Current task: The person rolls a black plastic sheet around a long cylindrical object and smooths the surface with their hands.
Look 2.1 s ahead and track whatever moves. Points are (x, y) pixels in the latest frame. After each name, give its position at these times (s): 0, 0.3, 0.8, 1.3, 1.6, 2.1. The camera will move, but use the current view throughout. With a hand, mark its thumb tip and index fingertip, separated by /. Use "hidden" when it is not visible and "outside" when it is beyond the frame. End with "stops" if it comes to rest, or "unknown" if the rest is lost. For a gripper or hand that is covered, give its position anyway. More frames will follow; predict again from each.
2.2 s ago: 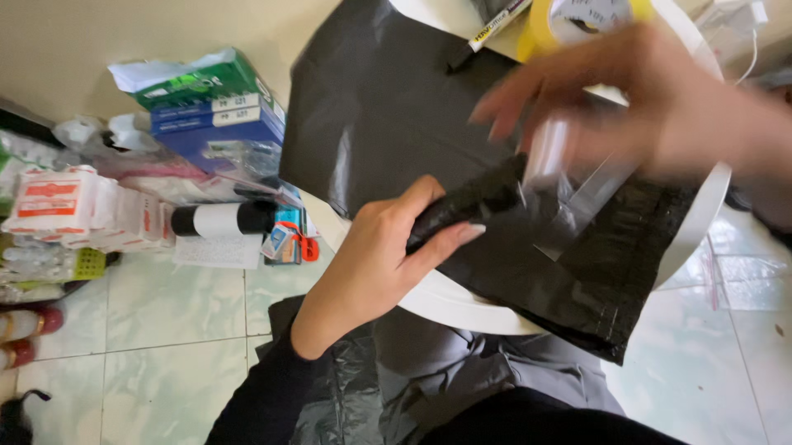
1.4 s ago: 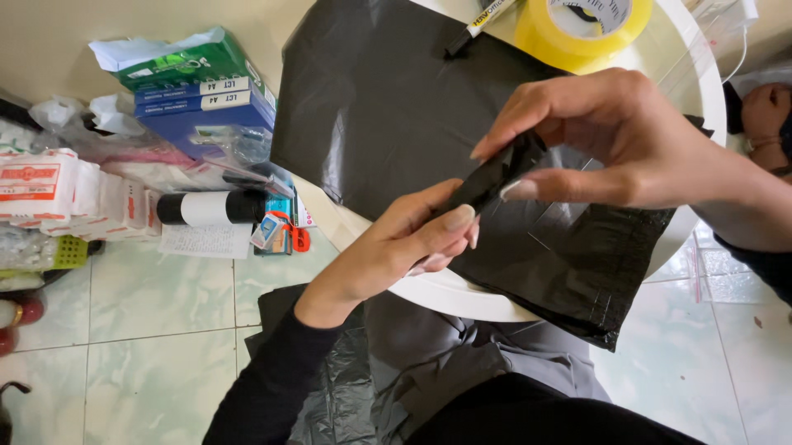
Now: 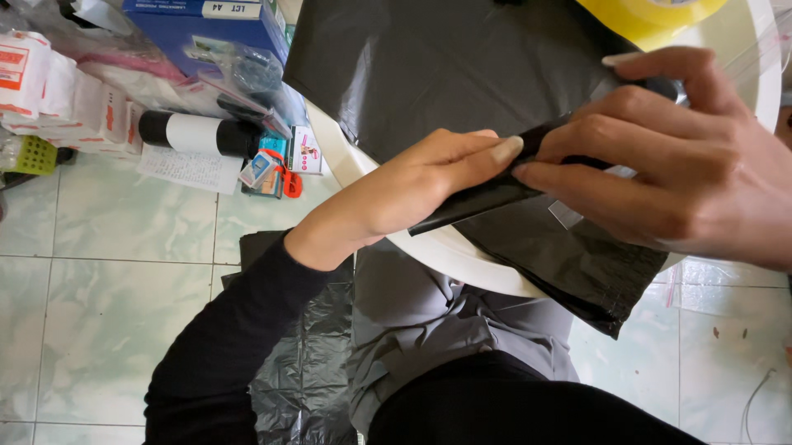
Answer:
folded black plastic bag roll: (514, 176) (514, 179) (490, 179) (496, 179) (506, 173) (514, 155)
left hand: (516, 146)/(485, 183) (516, 129)/(481, 177) (499, 122)/(509, 157) (509, 142)/(515, 170) (499, 170)/(521, 137) (501, 138)/(520, 112)
right hand: (546, 171)/(529, 166) (525, 195)/(516, 150) (519, 162)/(508, 157) (519, 169)/(504, 178) (517, 190)/(511, 178) (546, 168)/(520, 169)

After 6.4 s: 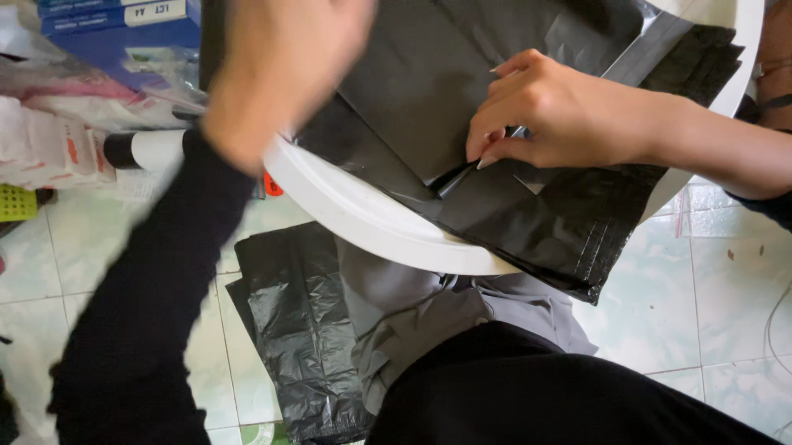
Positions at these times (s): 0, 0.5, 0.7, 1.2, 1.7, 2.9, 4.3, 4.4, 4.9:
folded black plastic bag roll: (433, 93) (434, 89) (434, 89) (436, 86) (437, 82) (436, 77) (427, 72) stops
right hand: (484, 160)/(476, 160) (486, 159)/(477, 159) (486, 159)/(475, 149) (503, 146)/(495, 145) (532, 125)/(515, 127) (503, 125)/(504, 131) (488, 131)/(492, 123) (482, 126)/(492, 123) (490, 125)/(493, 123)

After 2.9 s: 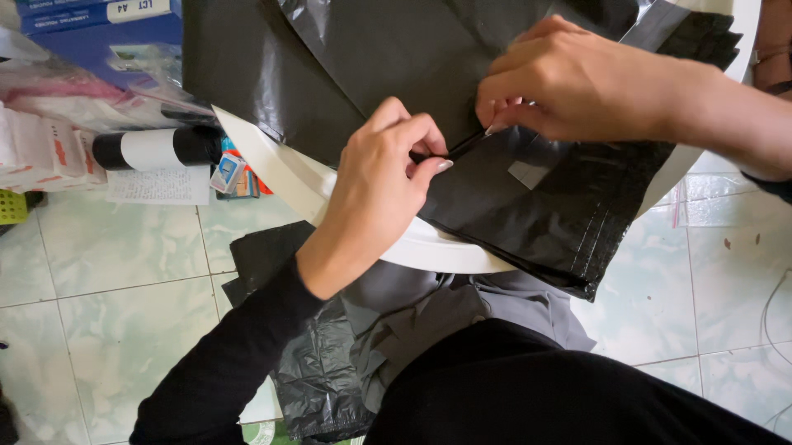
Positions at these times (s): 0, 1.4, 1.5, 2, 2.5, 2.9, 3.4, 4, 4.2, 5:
folded black plastic bag roll: (423, 72) (413, 67) (414, 66) (410, 69) (410, 67) (408, 63) (414, 61) (431, 106) (444, 121) (471, 153)
left hand: (440, 162)/(437, 157) (431, 155)/(425, 147) (427, 148)/(436, 139) (428, 157)/(429, 137) (410, 154)/(413, 172) (435, 151)/(428, 150) (458, 152)/(429, 143) (462, 182)/(448, 161) (443, 169)/(444, 183) (481, 216)/(442, 187)
right hand: (493, 120)/(494, 126) (478, 126)/(482, 118) (471, 122)/(482, 118) (479, 120)/(483, 118) (483, 118)/(483, 115) (477, 98)/(482, 107) (470, 119)/(480, 108) (489, 152)/(494, 147) (487, 176)/(504, 172) (500, 225)/(540, 181)

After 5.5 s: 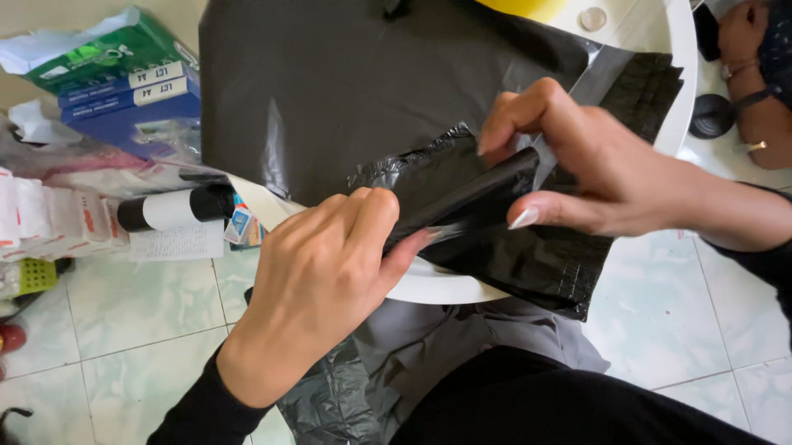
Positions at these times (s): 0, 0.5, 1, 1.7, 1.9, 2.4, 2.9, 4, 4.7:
folded black plastic bag roll: (455, 192) (450, 163) (443, 135) (351, 45) (319, 59) (262, 22) (293, 1) outside (341, 47)
left hand: (430, 224)/(377, 231) (418, 202)/(358, 219) (417, 170)/(336, 201) (275, 28)/(105, 89) outside/(53, 88) outside/(24, 23) (250, 40)/(80, 83) (293, 11)/(98, 76) (339, 67)/(177, 65)
right hand: (519, 216)/(499, 146) (530, 154)/(570, 106) (534, 83)/(544, 52) (457, 88)/(482, 70) (458, 118)/(466, 92) (428, 134)/(449, 104) (448, 112)/(456, 83) outside (418, 13)/outside

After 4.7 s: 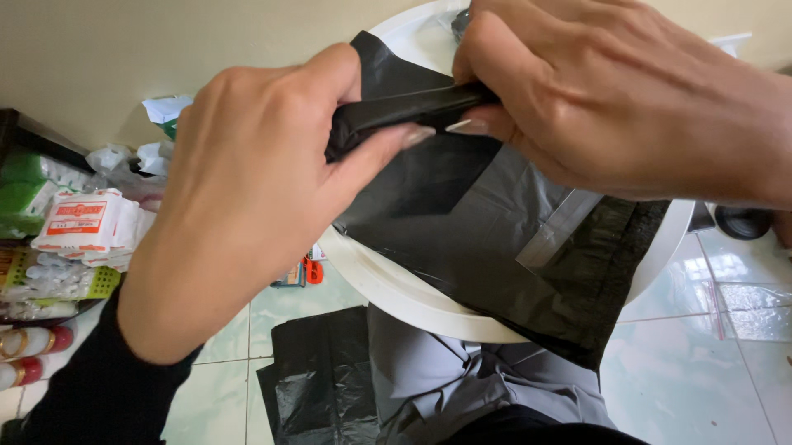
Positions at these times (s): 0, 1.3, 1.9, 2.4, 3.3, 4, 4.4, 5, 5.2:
folded black plastic bag roll: (418, 124) (444, 176) (431, 129) (431, 180) (432, 176) (428, 179) (436, 188) (446, 182) (451, 175)
left hand: (414, 135)/(329, 125) (446, 154)/(373, 161) (410, 143)/(341, 141) (430, 193)/(366, 202) (456, 197)/(390, 173) (420, 187)/(386, 164) (431, 199)/(382, 189) (425, 183)/(385, 166) (423, 169)/(398, 161)
right hand: (464, 110)/(502, 83) (485, 199)/(533, 158) (508, 123)/(519, 45) (504, 187)/(485, 124) (466, 164)/(466, 156) (449, 187)/(486, 164) (448, 230)/(483, 183) (438, 207)/(496, 184) (440, 199)/(465, 191)

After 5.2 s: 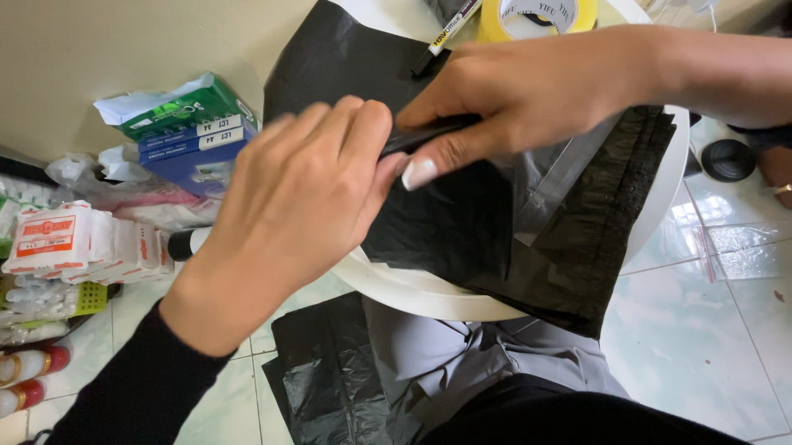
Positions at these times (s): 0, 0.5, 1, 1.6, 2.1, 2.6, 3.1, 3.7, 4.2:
folded black plastic bag roll: (427, 155) (425, 155) (395, 106) (402, 108) (371, 64) (409, 105) (401, 115) (421, 139) (438, 151)
left hand: (396, 151)/(367, 146) (403, 161)/(350, 163) (333, 118)/(301, 150) (384, 131)/(343, 143) (379, 122)/(313, 39) (327, 121)/(357, 99) unknown
right hand: (417, 184)/(444, 171) (416, 196)/(471, 147) (467, 122)/(471, 107) (452, 74)/(441, 24) unknown

